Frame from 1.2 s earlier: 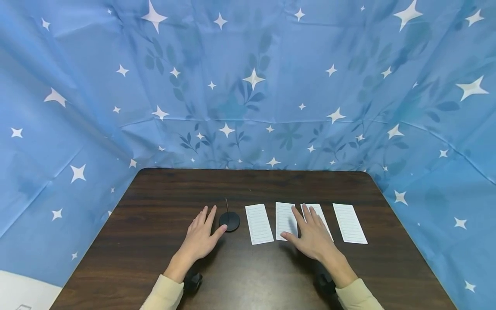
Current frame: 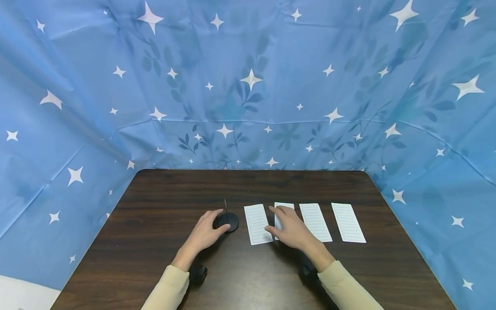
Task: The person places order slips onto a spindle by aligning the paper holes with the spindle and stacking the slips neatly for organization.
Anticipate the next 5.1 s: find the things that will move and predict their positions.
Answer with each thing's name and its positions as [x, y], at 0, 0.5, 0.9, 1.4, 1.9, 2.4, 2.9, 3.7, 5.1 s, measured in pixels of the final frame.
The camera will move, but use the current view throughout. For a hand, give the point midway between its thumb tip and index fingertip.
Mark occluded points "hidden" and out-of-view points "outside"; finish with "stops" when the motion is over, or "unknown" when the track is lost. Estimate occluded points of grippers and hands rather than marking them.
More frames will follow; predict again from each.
white lined order slip: [258, 224] [258, 224] [258, 224] [256, 224] [255, 225] [253, 226] [253, 225] [256, 221] [249, 208]
right hand: [272, 219] [265, 222] [265, 225] [265, 228] [265, 229] [264, 228] [263, 226] [265, 223] [260, 211]

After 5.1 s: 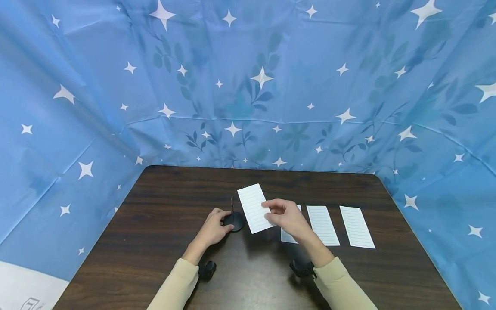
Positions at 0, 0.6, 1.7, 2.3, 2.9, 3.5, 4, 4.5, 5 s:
white lined order slip: [256, 208] [250, 207] [247, 208] [247, 208] [247, 210] [247, 215] [248, 219] [248, 223] [248, 227]
left hand: [236, 220] [235, 220] [229, 193] [231, 195] [231, 197] [231, 201] [231, 208] [232, 213] [232, 216]
right hand: [267, 212] [262, 209] [258, 207] [256, 210] [257, 212] [257, 215] [259, 220] [260, 222] [260, 226]

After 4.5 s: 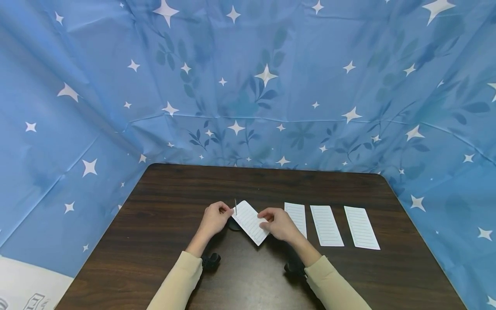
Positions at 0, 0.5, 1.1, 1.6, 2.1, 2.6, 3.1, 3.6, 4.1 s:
right hand: [263, 222] [263, 226] [264, 228] [269, 228] [275, 229] [284, 227] [295, 225] [301, 227] [302, 230]

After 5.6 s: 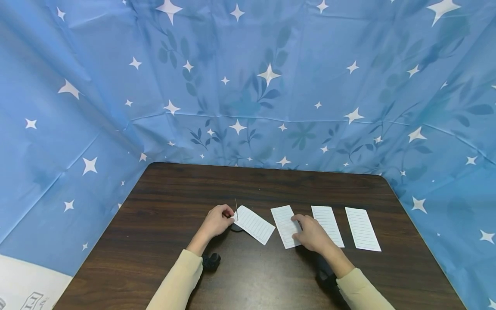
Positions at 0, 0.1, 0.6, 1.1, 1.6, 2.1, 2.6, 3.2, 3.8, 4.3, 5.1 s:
white lined order slip: [287, 226] [286, 227] [284, 228] [284, 226] [284, 222] [281, 218] [275, 214] [272, 210] [266, 206] [260, 206] [252, 208]
right hand: [298, 229] [298, 230] [297, 229] [296, 228] [297, 224] [294, 220] [288, 217] [282, 213] [277, 210] [271, 209] [264, 210]

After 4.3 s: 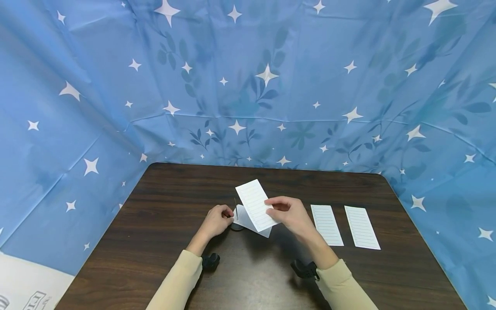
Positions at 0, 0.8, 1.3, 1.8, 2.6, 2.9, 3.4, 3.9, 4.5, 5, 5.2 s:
white lined order slip: [248, 221] [242, 221] [259, 214] stops
white lined order slip: [257, 205] [250, 208] [249, 208] [251, 208] [250, 208] [250, 211] [251, 217] [252, 222] [252, 226] stops
left hand: [236, 219] [235, 216] [229, 196] [235, 195] [235, 198] [235, 201] [235, 207] [236, 212] [236, 216] stops
right hand: [270, 208] [263, 209] [263, 209] [263, 207] [262, 212] [263, 214] [263, 218] [263, 222] [263, 226] stops

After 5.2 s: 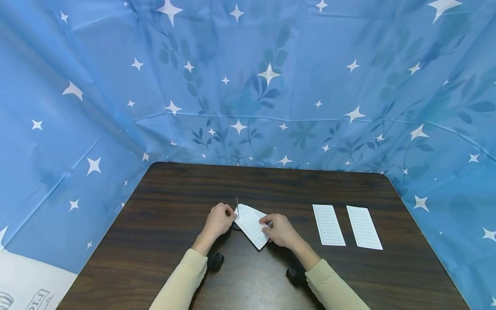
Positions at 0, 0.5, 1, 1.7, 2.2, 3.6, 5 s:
white lined order slip: [329, 225] [329, 225] [329, 225] [329, 225] [329, 225] [327, 224] [317, 225]
right hand: [265, 227] [266, 225] [267, 223] [283, 231] [300, 230] [334, 228] [326, 228]

